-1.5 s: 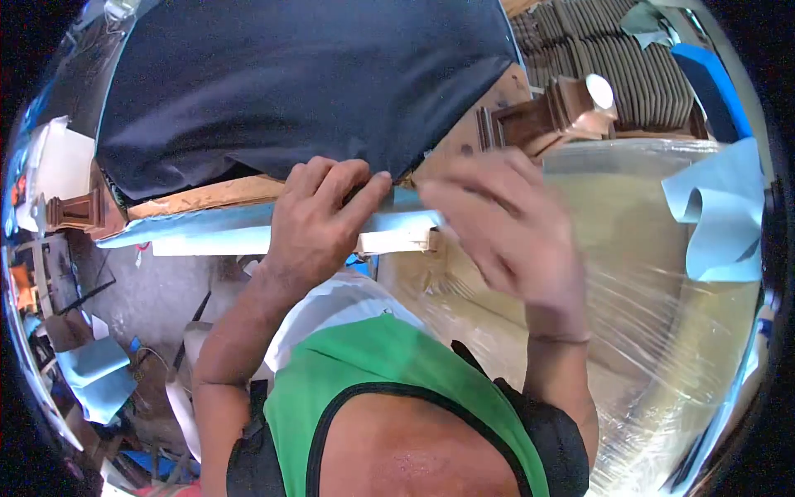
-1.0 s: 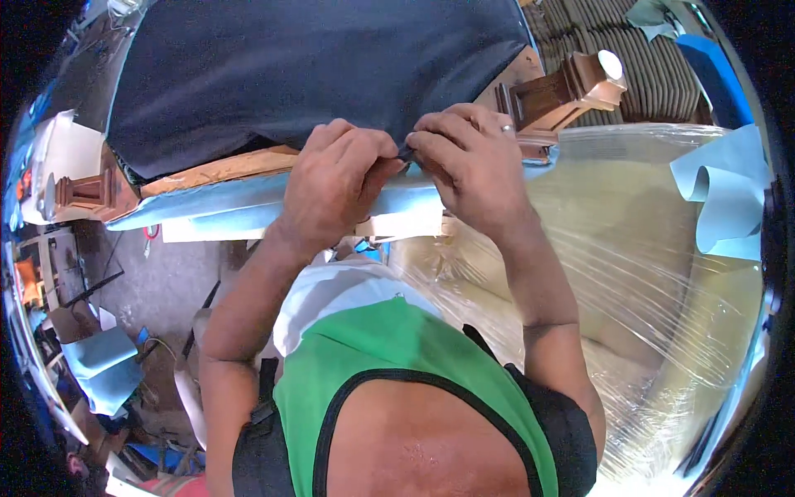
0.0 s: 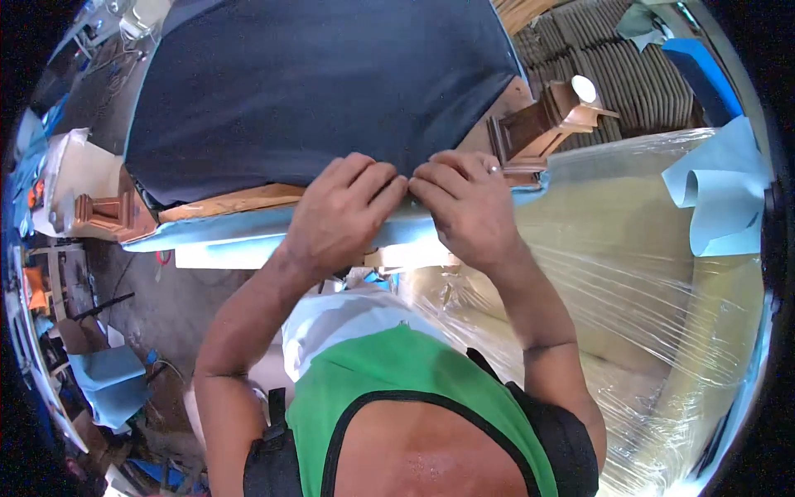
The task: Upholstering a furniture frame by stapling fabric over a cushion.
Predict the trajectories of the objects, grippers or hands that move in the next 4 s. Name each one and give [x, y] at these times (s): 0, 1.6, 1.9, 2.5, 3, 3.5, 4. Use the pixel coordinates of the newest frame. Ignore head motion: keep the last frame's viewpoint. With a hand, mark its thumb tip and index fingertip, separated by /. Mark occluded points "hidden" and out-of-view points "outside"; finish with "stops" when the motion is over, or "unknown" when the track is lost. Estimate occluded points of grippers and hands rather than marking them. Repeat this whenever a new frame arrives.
pneumatic staple gun with red hose: hidden hidden hidden [189, 235] [199, 262] [215, 295] [237, 335]
black fabric sheet: [323, 93] [281, 89] [222, 73] [276, 52] [329, 39] [307, 46] [293, 49]
left hand: [384, 211]/[404, 180] [375, 216]/[410, 191] [366, 210]/[411, 188] unknown
right hand: [432, 203]/[418, 182] [265, 327]/[270, 319] [255, 322]/[259, 320] [154, 222]/[166, 213] [196, 233]/[207, 237] [154, 237]/[167, 236] [230, 321]/[238, 323]

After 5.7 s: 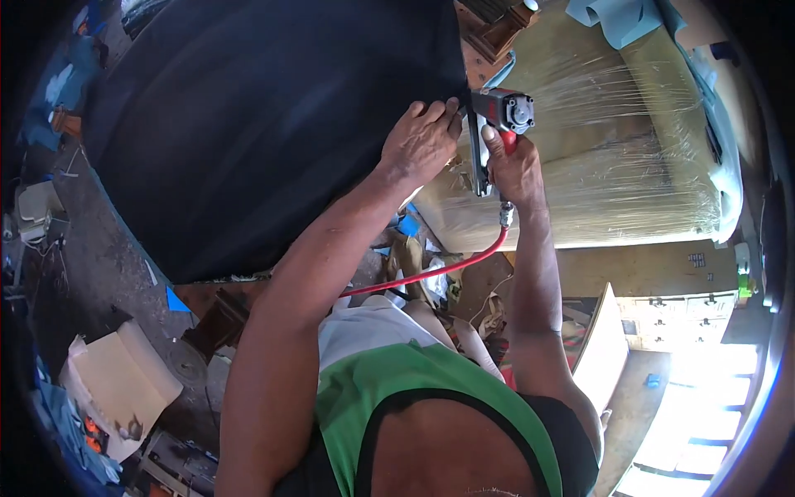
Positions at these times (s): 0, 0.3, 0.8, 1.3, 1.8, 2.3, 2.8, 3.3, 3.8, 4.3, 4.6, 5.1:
pneumatic staple gun with red hose: [499, 124] [518, 131] [502, 135] [480, 208] [371, 289] [405, 272] [371, 351] [220, 493] [138, 425] [162, 349] stops
black fabric sheet: [267, 130] [268, 129] [279, 137] [292, 157] [307, 166] stops
left hand: [443, 136]/[452, 116] [447, 138]/[453, 116] [444, 138]/[452, 123] [430, 169]/[428, 157] [317, 363]/[311, 354] [273, 295]/[265, 293] [326, 397]/[330, 395] [336, 358]/[310, 359] [269, 420]/[261, 418] [297, 428]/[289, 425] [245, 414]/[242, 407] [175, 282]/[171, 270]
right hand: [481, 130]/[492, 146] [503, 131]/[505, 150] [484, 136]/[495, 160] [444, 212]/[449, 215] [377, 297]/[385, 295] [396, 272]/[406, 270] [348, 325]/[341, 312] [264, 380]/[242, 366] [205, 342]/[207, 331] [250, 307]/[245, 281] [275, 329]/[272, 317] [334, 312]/[331, 308]

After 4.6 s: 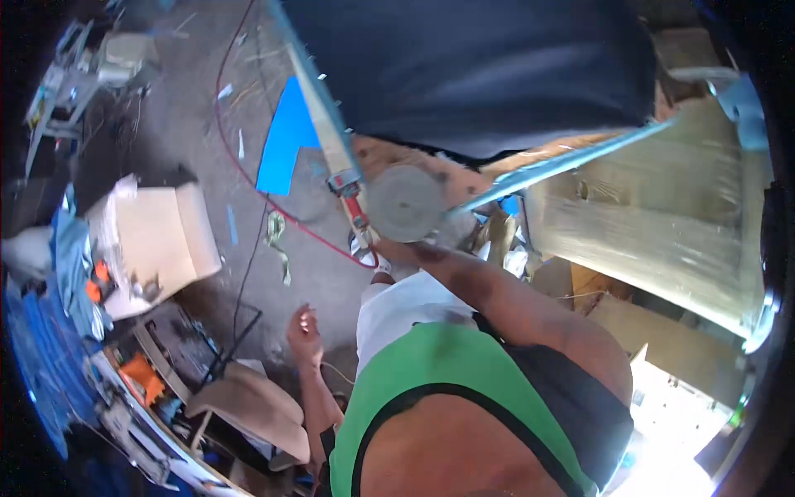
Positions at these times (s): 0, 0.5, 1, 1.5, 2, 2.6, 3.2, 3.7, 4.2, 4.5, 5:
black fabric sheet: [478, 68] [478, 68] [478, 68] [458, 26] [460, 34] [456, 38] [449, 61] [480, 78] [523, 80] [518, 60] [518, 58]
left hand: [310, 314]/[308, 306] [391, 125]/[390, 110] [443, 112]/[447, 105] [430, 144]/[443, 121] [453, 145]/[450, 139] [366, 119]/[366, 114] [332, 224]/[332, 217] [478, 284]/[483, 272] [485, 219]/[480, 201] [480, 155]/[475, 145] [472, 154]/[456, 143]
right hand: [378, 241]/[378, 229] [495, 239]/[487, 235] [565, 154]/[552, 153] [506, 131]/[506, 144] [498, 154]/[486, 176] [507, 163]/[495, 177] [487, 144]/[489, 170] [537, 169]/[536, 157] [519, 134]/[517, 123] [526, 124]/[521, 116] [573, 97]/[571, 86]

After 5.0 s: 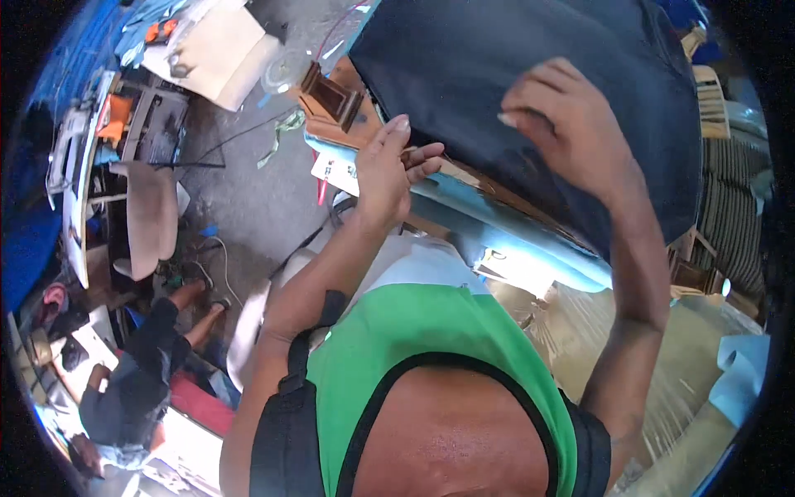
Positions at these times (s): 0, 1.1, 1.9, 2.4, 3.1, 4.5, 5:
pneumatic staple gun with red hose: hidden hidden hidden hidden hidden [341, 172] [325, 189]
black fabric sheet: [522, 99] [524, 114] [524, 127] [504, 107] [503, 195] [476, 100] [463, 78]
left hand: [399, 125]/[406, 119] [398, 149]/[417, 120] [385, 165]/[407, 141] [382, 163]/[400, 138] [402, 210]/[420, 202] [372, 182]/[400, 175] [384, 161]/[407, 161]
right hand: [513, 121]/[517, 109] [555, 154]/[558, 139] [624, 170]/[627, 155] [575, 227]/[575, 210] [485, 253]/[491, 234] [318, 160]/[332, 157] [306, 198]/[318, 204]

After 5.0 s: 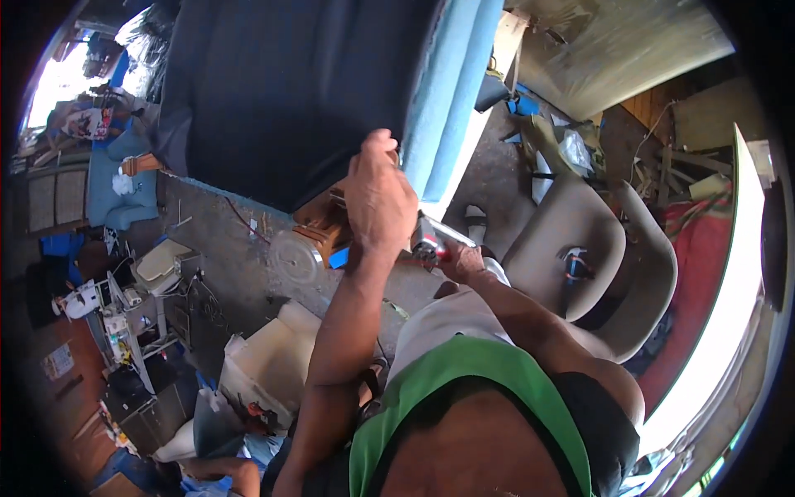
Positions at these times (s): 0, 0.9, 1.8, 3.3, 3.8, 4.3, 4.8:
pneumatic staple gun with red hose: [434, 245] [476, 136] [454, 132] [464, 148] [444, 113] [651, 53] outside
black fabric sheet: [292, 93] [313, 103] [326, 119] [316, 125] [320, 122] [316, 78] [316, 78]
left hand: [389, 161]/[387, 136] [412, 180]/[408, 152] [421, 177]/[412, 154] [417, 196]/[415, 178] [417, 191]/[413, 183] [486, 209]/[482, 187] outside
right hand: [441, 262]/[447, 250] [470, 166]/[498, 168] [443, 157]/[469, 138] [472, 189]/[476, 150] [462, 150]/[475, 116] [644, 58]/[651, 82] outside

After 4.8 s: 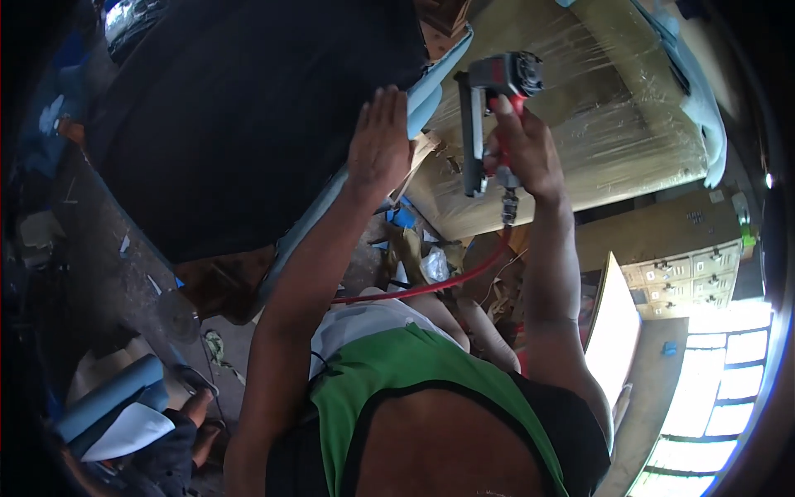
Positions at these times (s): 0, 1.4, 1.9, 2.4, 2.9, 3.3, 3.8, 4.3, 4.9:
pneumatic staple gun with red hose: [498, 99] [404, 133] [372, 167] [334, 213] [349, 224] [370, 294] [324, 433] outside [241, 193]
black fabric sheet: [255, 124] [255, 124] [255, 124] [255, 124] [255, 124] [255, 124] [206, 166] [193, 160] [193, 160]
left hand: [410, 139]/[399, 95] [365, 216]/[351, 181] [354, 264]/[348, 240] [330, 332]/[329, 323] [191, 336]/[193, 331] [202, 250]/[202, 234] [222, 245]/[224, 239] [208, 280]/[218, 253] [216, 290]/[237, 255]
right hand: [500, 99]/[494, 123] [392, 135]/[406, 168] [358, 178]/[379, 201] [324, 227]/[351, 242] [341, 242]/[353, 255] [353, 316]/[369, 332] [324, 437]/[317, 447] outside [225, 188]/[251, 226]

